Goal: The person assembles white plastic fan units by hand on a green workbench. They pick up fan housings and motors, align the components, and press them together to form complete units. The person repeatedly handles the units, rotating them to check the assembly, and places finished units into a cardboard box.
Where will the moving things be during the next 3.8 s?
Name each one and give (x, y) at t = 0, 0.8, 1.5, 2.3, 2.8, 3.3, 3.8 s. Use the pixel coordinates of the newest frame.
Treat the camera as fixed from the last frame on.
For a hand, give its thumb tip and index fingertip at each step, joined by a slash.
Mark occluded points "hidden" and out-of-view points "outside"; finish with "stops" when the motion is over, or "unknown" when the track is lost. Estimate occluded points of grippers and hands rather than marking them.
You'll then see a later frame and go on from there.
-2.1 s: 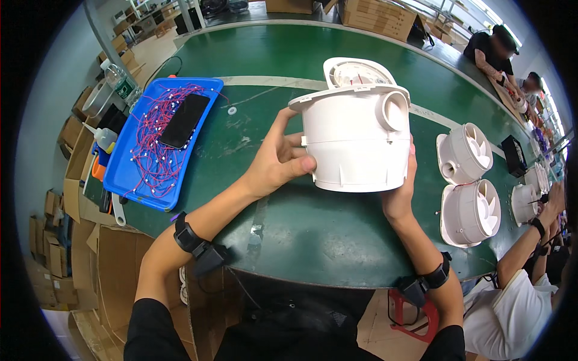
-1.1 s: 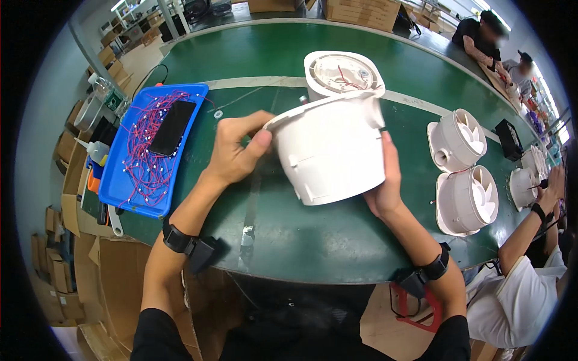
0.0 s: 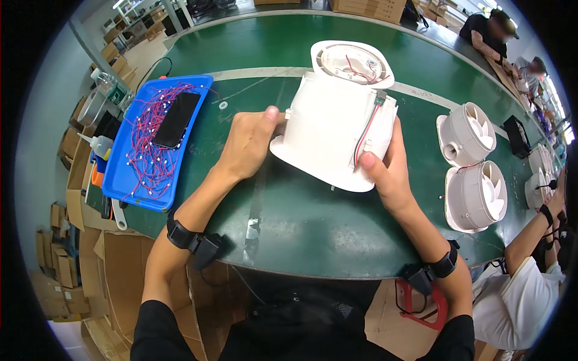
white plastic fan unit: (336, 132) (285, 105) (283, 125) (283, 117) (287, 133) (291, 115) (270, 122)
left hand: (273, 107)/(287, 127) (218, 108)/(288, 99) unknown
right hand: (355, 157)/(376, 99) (352, 184)/(357, 133) (334, 202)/(346, 168) (345, 156)/(346, 141) (340, 135)/(326, 165) (338, 133)/(331, 148) (334, 129)/(327, 149)

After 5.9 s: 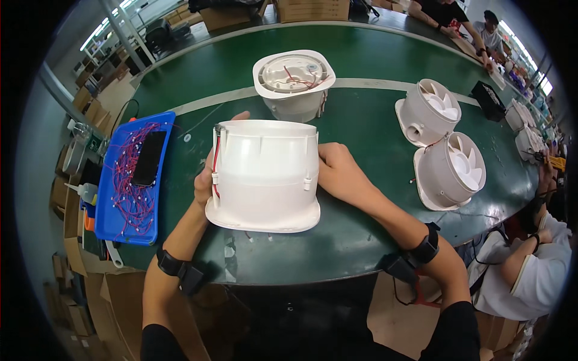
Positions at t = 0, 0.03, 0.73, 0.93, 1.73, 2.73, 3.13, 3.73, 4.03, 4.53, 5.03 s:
white plastic fan unit: (266, 176) (265, 176) (239, 137) (231, 138) (249, 161) (292, 163) (317, 138) (312, 142) (310, 143) (284, 138) (283, 161)
left hand: (207, 172)/(248, 120) (208, 174)/(247, 120) (172, 162)/(201, 140) (170, 157)/(195, 135) unknown
right hand: (307, 152)/(313, 166) (307, 152)/(312, 167) (300, 141)/(299, 144) (294, 140)/(292, 149) (295, 143)/(298, 156) (300, 172)/(304, 116) (350, 111)/(314, 109) (344, 125)/(315, 128) (339, 125)/(311, 128) (340, 113)/(305, 119) (331, 127)/(323, 117)

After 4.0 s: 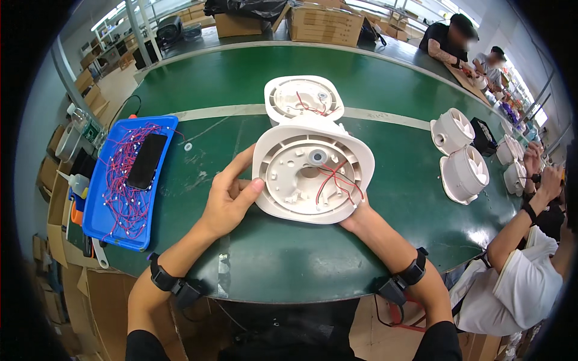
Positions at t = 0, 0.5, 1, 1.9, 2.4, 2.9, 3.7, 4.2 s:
white plastic fan unit: (312, 171) (289, 164) (289, 188) (375, 160) (352, 120) stops
white plastic fan unit: (303, 100) (303, 100) (303, 100) (303, 100) (303, 100) (293, 129) (309, 179) (322, 194)
left hand: (259, 181)/(258, 144) (240, 171)/(255, 145) (254, 196)/(266, 142) (249, 155)/(263, 165) (261, 164)/(271, 169) (239, 141)/(244, 128) (258, 173)/(260, 139) (276, 207)/(266, 165)
right hand: (340, 155)/(311, 154) (345, 145)/(308, 145) (336, 159)/(327, 146) (386, 171)/(409, 162) (352, 141)/(352, 121) (293, 138)/(298, 126) (334, 144)/(320, 138) (342, 143)/(320, 145)

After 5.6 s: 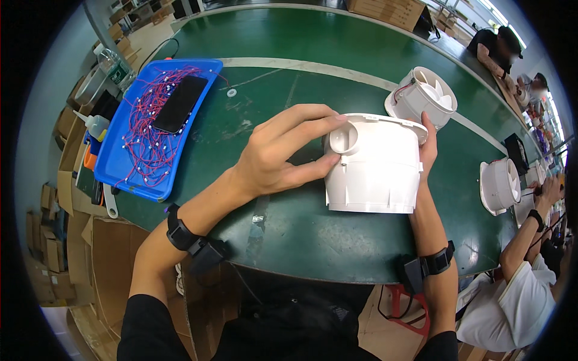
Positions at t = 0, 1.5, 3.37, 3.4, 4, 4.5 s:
white plastic fan unit: (374, 163) (378, 162) (358, 159) (359, 159) (350, 159) (336, 123)
left hand: (328, 153)/(341, 119) (332, 144)/(335, 126) (304, 114)/(302, 119) (302, 110)/(302, 114) (322, 181)/(345, 113) (323, 136)/(307, 88)
right hand: (425, 115)/(398, 120) (423, 113)/(397, 106) (422, 114)/(390, 130) (423, 114)/(389, 131) (384, 115)/(358, 119) (361, 134)/(372, 96)

